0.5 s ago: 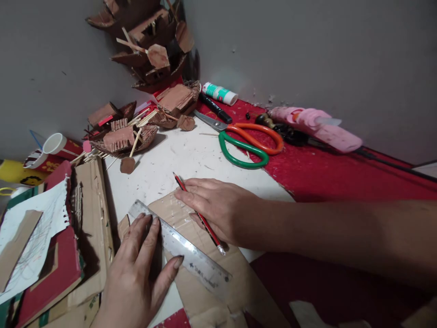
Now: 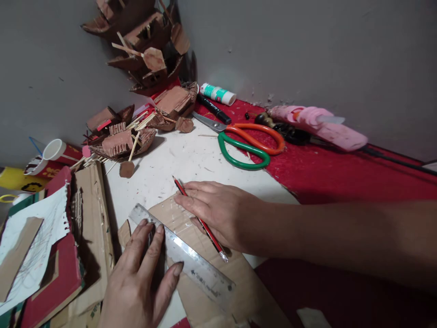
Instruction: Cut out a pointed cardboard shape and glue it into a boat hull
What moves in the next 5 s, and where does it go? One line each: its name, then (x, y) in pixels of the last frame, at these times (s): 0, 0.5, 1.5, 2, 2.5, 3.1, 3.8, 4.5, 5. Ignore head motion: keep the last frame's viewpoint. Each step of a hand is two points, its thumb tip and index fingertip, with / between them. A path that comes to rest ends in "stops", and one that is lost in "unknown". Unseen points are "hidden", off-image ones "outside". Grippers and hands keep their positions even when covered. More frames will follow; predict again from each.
clear plastic ruler: (180, 254) (181, 255) (175, 251) (175, 250) (175, 248) (175, 249) (174, 249) (172, 250) (171, 251)
red and black pencil: (200, 219) (200, 219) (190, 212) (181, 210) (178, 210) (188, 215) (193, 220) (186, 206) (184, 203)
left hand: (170, 262)/(164, 229) (172, 267)/(166, 232) (175, 270)/(162, 233) (176, 271)/(162, 235) (175, 270)/(163, 234) (177, 271)/(162, 234) (177, 271)/(163, 233) (175, 271)/(161, 240) (174, 272)/(159, 242)
right hand: (193, 219)/(174, 202) (194, 218)/(174, 201) (157, 210)/(148, 216) (165, 218)/(155, 219) (162, 218)/(153, 222) (173, 232)/(170, 235) (184, 235)/(178, 252) (168, 216)/(161, 218) (160, 208)/(151, 209)

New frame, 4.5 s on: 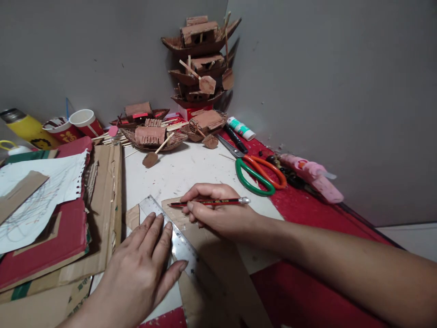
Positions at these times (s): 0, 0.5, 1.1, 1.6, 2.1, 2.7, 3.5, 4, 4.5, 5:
brown cardboard sheet with pointed ends: (210, 264) (210, 264) (205, 259) (305, 276) hidden (54, 253) (122, 217) (143, 246) (142, 236) (80, 239)
clear plastic ruler: (177, 241) (176, 241) (169, 284) (144, 323) outside outside stops
scissors with green and orange handles: (247, 166) (247, 166) (247, 166) (247, 166) (247, 166) (247, 166) (247, 170) (301, 220) (306, 202) (313, 224)
left hand: (180, 259)/(172, 227) (180, 259)/(171, 228) (176, 257)/(167, 244) (167, 257)/(165, 244) unknown
right hand: (189, 207)/(181, 207) (186, 197)/(174, 196) (194, 205)/(195, 202) unknown

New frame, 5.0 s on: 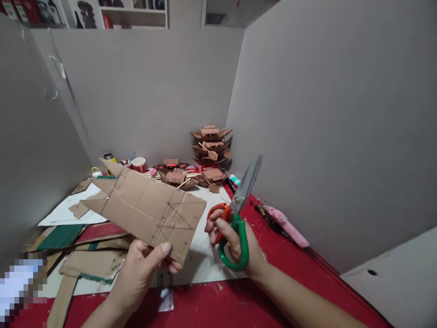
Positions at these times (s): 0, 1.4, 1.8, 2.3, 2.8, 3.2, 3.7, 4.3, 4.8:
brown cardboard sheet with pointed ends: (149, 210) (102, 189) (114, 189) (122, 189) (123, 190) (123, 191) stops
scissors with green and orange handles: (236, 211) (194, 266) (194, 276) stops
left hand: (172, 244)/(177, 253) (133, 227)/(133, 232) (147, 230)/(145, 239) (155, 234)/(151, 242) (157, 234)/(151, 245) (156, 234)/(152, 244) (156, 232)/(152, 239) stops
right hand: (216, 218)/(212, 220) (197, 299)/(196, 284) (193, 321)/(192, 291) (194, 316)/(187, 294) (195, 316)/(186, 296) (193, 313)/(193, 297) (190, 312)/(193, 297) (191, 307)/(199, 299) (192, 301)/(203, 302)

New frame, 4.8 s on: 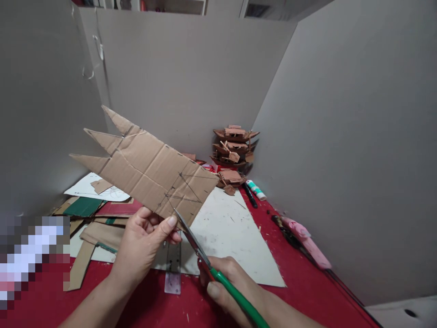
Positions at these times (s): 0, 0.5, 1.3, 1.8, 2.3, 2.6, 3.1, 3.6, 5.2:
brown cardboard sheet with pointed ends: (153, 173) (146, 173) (154, 177) (159, 181) (156, 180) (153, 186) (155, 186) (160, 190) (199, 192)
scissors with green and orange handles: (208, 264) (206, 266) (209, 267) (210, 264) (209, 266) (209, 265) (210, 265) (210, 263) (265, 228)
left hand: (178, 216)/(169, 223) (169, 210)/(165, 216) (175, 212)/(171, 221) (181, 218)/(180, 231) (179, 217)/(177, 227) (175, 214)/(174, 221) (177, 216)/(177, 223) (178, 219)/(180, 229) (206, 247)/(207, 246)
right hand: (207, 288)/(213, 292) (203, 291)/(212, 293) (205, 286)/(209, 294) (207, 281)/(203, 287) (206, 291)/(202, 292) (204, 295)/(203, 290) (205, 290)/(199, 291) (201, 287)/(202, 289) (229, 235)/(216, 229)

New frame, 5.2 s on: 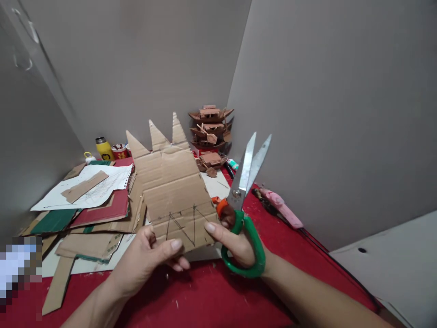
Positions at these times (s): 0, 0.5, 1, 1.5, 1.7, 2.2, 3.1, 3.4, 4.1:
brown cardboard sheet with pointed ends: (171, 185) (77, 170) (107, 168) (122, 173) (124, 173) (126, 175) (128, 177) (128, 176) (136, 179)
scissors with green and orange handles: (236, 208) (200, 232) (191, 249) stops
left hand: (181, 240)/(186, 237) (124, 208)/(124, 213) (139, 216)/(142, 237) (148, 219)/(148, 235) (150, 220)/(150, 234) (151, 219)/(153, 235) (152, 219)/(152, 238) (151, 219)/(152, 240) (158, 224)/(156, 247)
right hand: (203, 223)/(193, 218) (196, 250)/(194, 246) (189, 282)/(195, 269) (193, 277)/(189, 272) (193, 277)/(195, 270) (190, 277)/(192, 270) (190, 269)/(203, 272) (188, 269)/(200, 277) (187, 268)/(193, 275)

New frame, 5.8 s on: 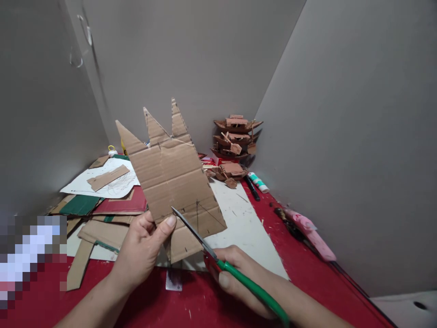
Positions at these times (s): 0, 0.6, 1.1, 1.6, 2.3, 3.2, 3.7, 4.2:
brown cardboard sheet with pointed ends: (173, 187) (168, 186) (109, 170) (128, 178) (137, 181) (149, 187) (149, 187) (154, 186)
scissors with green and orange handles: (216, 260) (218, 262) (222, 252) (212, 253) stops
left hand: (177, 217)/(182, 210) (167, 212)/(170, 201) (132, 190)/(125, 193) (156, 204)/(152, 204) (163, 205)/(155, 205) (168, 213)/(156, 226) (168, 214)/(152, 229) (168, 217)/(154, 221)
right hand: (217, 277)/(226, 281) (217, 281)/(230, 286) (230, 267)/(230, 284) (209, 280)/(226, 274) (210, 283)/(223, 273) (206, 278)/(223, 272) (204, 277)/(219, 269) (202, 271)/(219, 267)

